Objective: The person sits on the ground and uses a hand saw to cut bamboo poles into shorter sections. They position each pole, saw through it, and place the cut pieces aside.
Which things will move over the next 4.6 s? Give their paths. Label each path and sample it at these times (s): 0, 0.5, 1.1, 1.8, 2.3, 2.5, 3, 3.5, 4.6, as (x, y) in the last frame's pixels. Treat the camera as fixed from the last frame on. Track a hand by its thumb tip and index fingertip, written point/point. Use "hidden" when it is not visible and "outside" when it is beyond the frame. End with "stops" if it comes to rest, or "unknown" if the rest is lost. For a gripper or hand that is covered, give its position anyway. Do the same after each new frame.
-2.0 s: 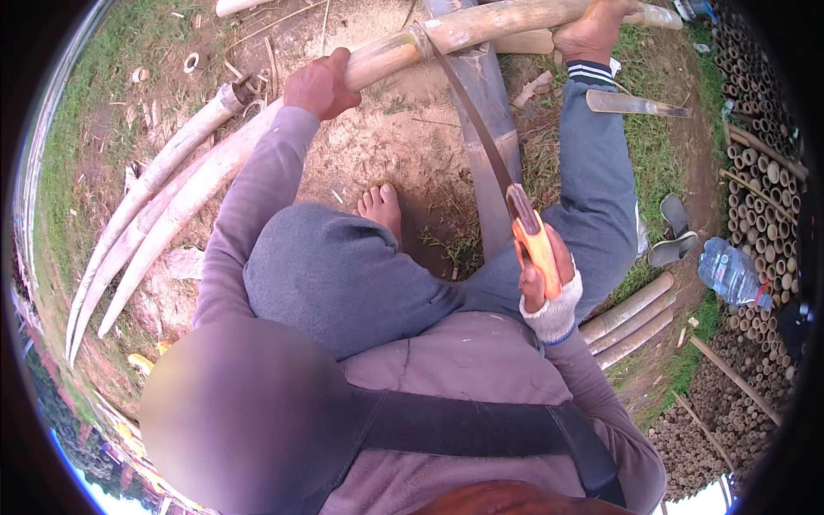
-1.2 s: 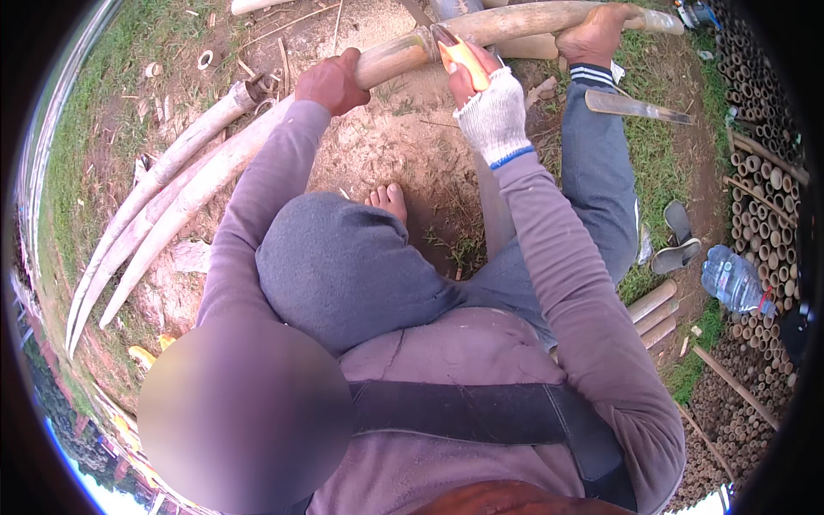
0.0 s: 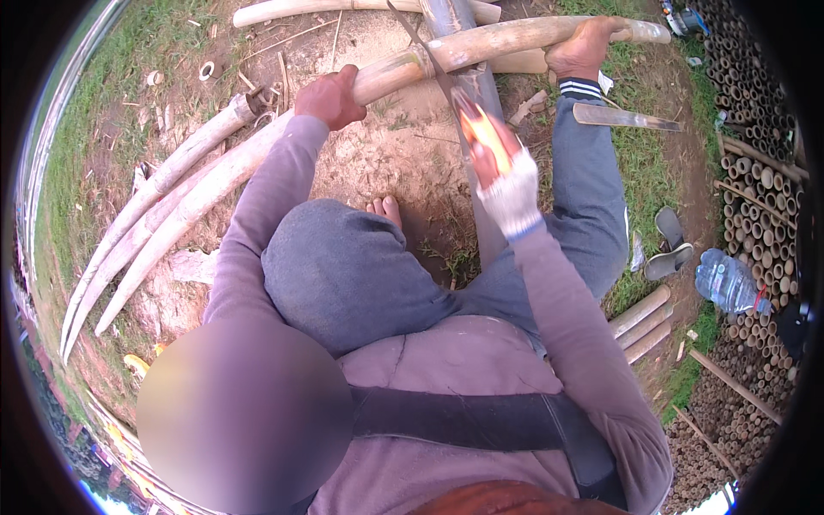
hand saw with orange handle: (458, 100) (446, 79) (487, 123) (509, 190) (505, 181) (465, 110) (473, 127) (483, 144) (455, 74)
long bamboo pole: (245, 154) (240, 161) (256, 147) (244, 163) (246, 162) (247, 159) (244, 161) (248, 160) (198, 192)
left hand: (357, 106)/(347, 81) (358, 109)/(349, 86) (372, 106)/(366, 80) (361, 109)/(356, 85) (359, 106)/(356, 84) (363, 106)/(361, 84) (363, 107)/(357, 83) (363, 109)/(355, 83) (377, 114)/(367, 65)
right hand: (475, 148)/(487, 119) (463, 118)/(472, 91) (506, 165)/(519, 132) (543, 265)/(551, 227) (536, 244)/(544, 209) (495, 154)/(501, 126) (498, 172)/(505, 141) (506, 200)/(515, 169) (473, 119)/(471, 90)

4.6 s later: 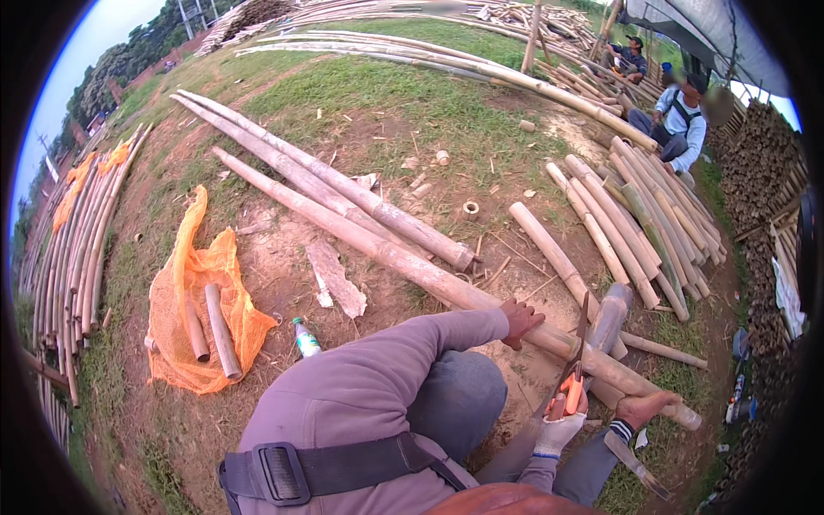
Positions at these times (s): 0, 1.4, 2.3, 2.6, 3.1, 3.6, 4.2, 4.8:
hand saw with orange handle: (575, 367) (608, 425) (606, 430) (603, 402) (607, 379) (616, 431) (554, 404) (510, 408)
long bamboo pole: (393, 255) (428, 278) (419, 268) (419, 270) (418, 270) (426, 271) (393, 291) (378, 286)
left hand: (514, 349)/(538, 319) (497, 326)/(514, 306) (496, 322)/(510, 301) (499, 322)/(514, 303) (495, 327)/(513, 305) (497, 324)/(515, 304) (466, 357)/(488, 337) (438, 327)/(446, 329)
right hand: (561, 397)/(574, 382) (540, 456)/(560, 446) (544, 431)/(563, 423) (555, 404)/(569, 399) (567, 383)/(577, 380) (546, 450)/(567, 441) (479, 432)/(486, 447) (485, 430)/(500, 422)

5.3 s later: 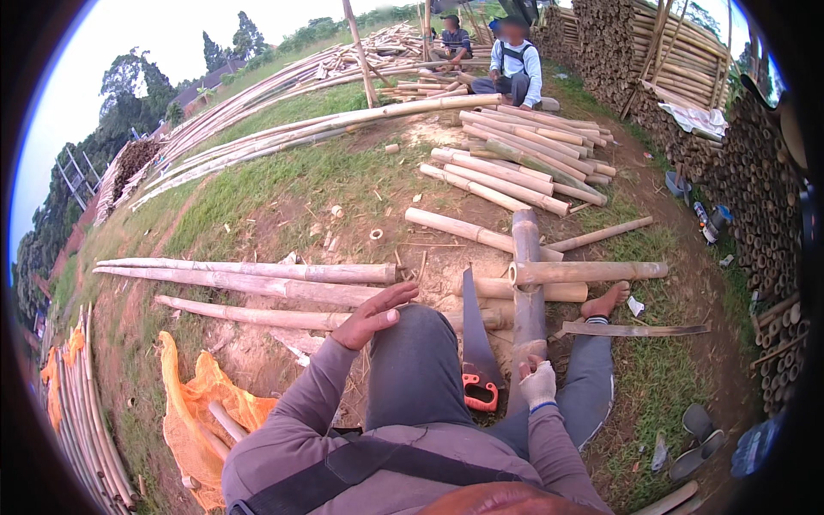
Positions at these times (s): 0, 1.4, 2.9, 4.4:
left hand: (397, 314)/(411, 286) (477, 312)/(485, 289) (479, 309)/(487, 286) (481, 297)/(491, 262)
right hand: (521, 366)/(530, 358) (515, 370)/(523, 366) (535, 356)/(540, 367) (598, 380)/(614, 379)

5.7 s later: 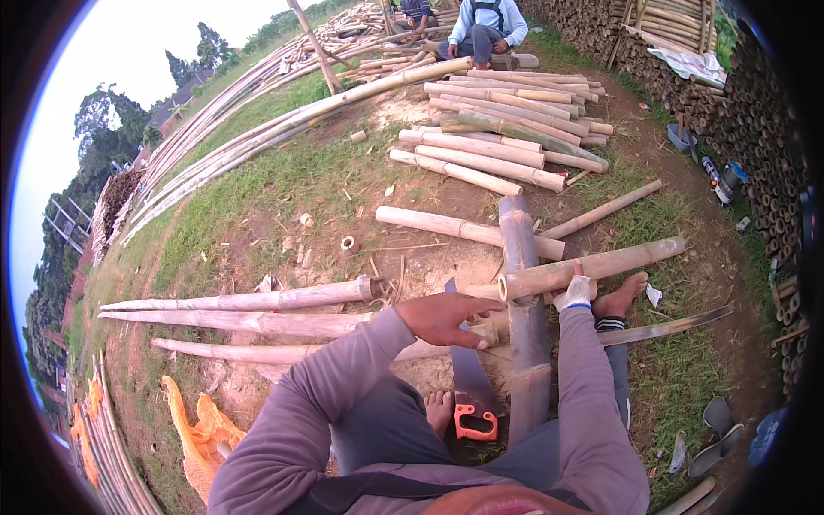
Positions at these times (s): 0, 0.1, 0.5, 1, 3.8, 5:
short bamboo section: (592, 267) (598, 266) (654, 331) outside hidden hidden
left hand: (482, 347)/(500, 304) (484, 347)/(503, 305) (458, 338)/(480, 301) (439, 310)/(454, 281) unknown
right hand: (580, 259)/(572, 264) (586, 256)/(579, 262) (655, 299)/(639, 294) outside unknown

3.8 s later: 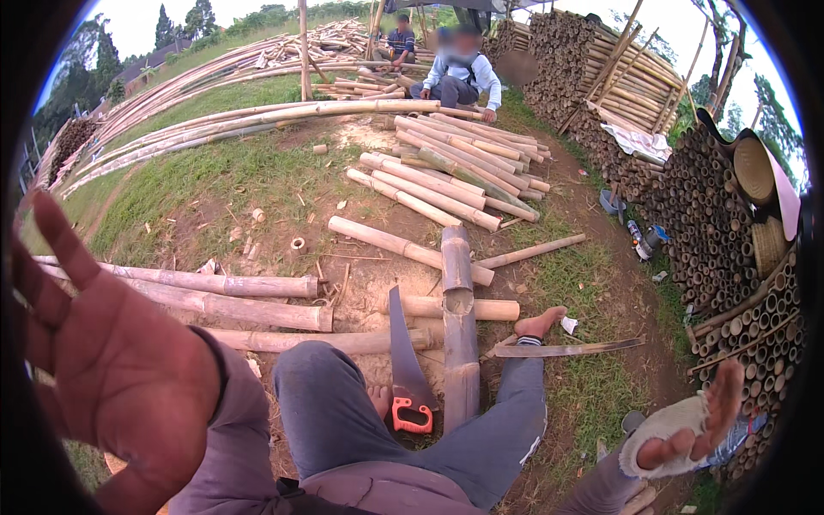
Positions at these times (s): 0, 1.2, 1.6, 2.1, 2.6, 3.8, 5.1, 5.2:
hand saw with orange handle: (407, 370) (407, 370) (407, 370) (407, 370) (407, 370) (407, 370) (653, 373) (650, 395)
long bamboo pole: (283, 342) (283, 342) (283, 342) (283, 342) (283, 342) (283, 342) (351, 296) (320, 294)
right hand: (694, 435)/(743, 379) (535, 377)/(546, 378) (538, 379)/(547, 379) (540, 379)/(548, 380) (538, 379)/(548, 380) (530, 380)/(541, 383) (642, 394)/(642, 399) (632, 419)/(631, 426)

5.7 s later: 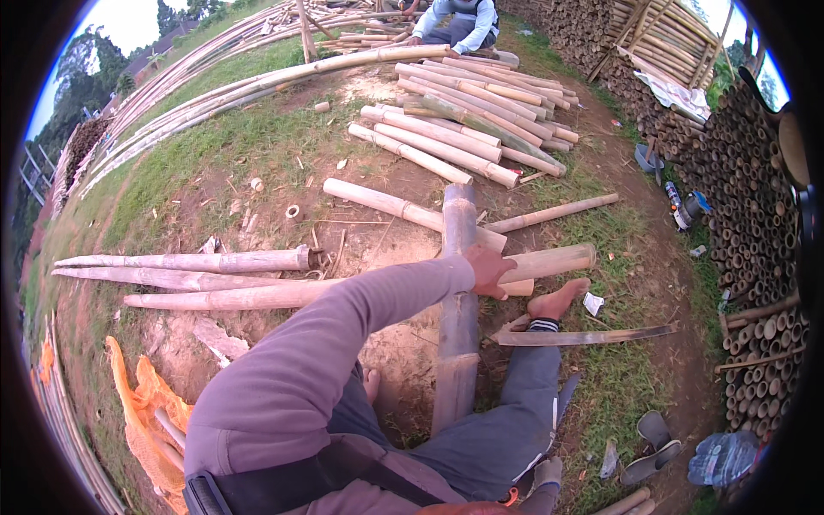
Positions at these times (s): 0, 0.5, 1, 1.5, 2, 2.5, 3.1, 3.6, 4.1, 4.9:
hand saw with orange handle: (556, 418) (561, 383) (561, 383) (561, 383) (561, 383) (539, 440) (540, 440) (539, 444) (550, 450) (402, 358)
long bamboo pole: (328, 292) (362, 286) (406, 273) (440, 282) (432, 283) (432, 283) (446, 280) (440, 275) (432, 281) (399, 278)
flat bamboo measuring strip: (588, 337) (588, 337) (585, 338) (584, 330) (598, 268) (552, 235) (555, 241) (550, 241) (555, 244) (470, 247)
left hand: (500, 300)/(513, 264) (311, 311)/(316, 274) (391, 295)/(389, 267) (433, 304)/(444, 271) (499, 314)/(495, 307) (443, 265)/(442, 242) (446, 271)/(445, 249) (444, 270)/(442, 250) (450, 274)/(445, 259) (435, 263)/(436, 248)
right hand: (539, 458)/(539, 460) (562, 387)/(567, 388) (523, 345)/(532, 351) (528, 335)/(543, 329) (507, 373)/(528, 365) (516, 474)/(521, 478) (509, 473)/(508, 476) (496, 484)/(499, 487) (505, 491)/(525, 487) (399, 412)/(422, 383)

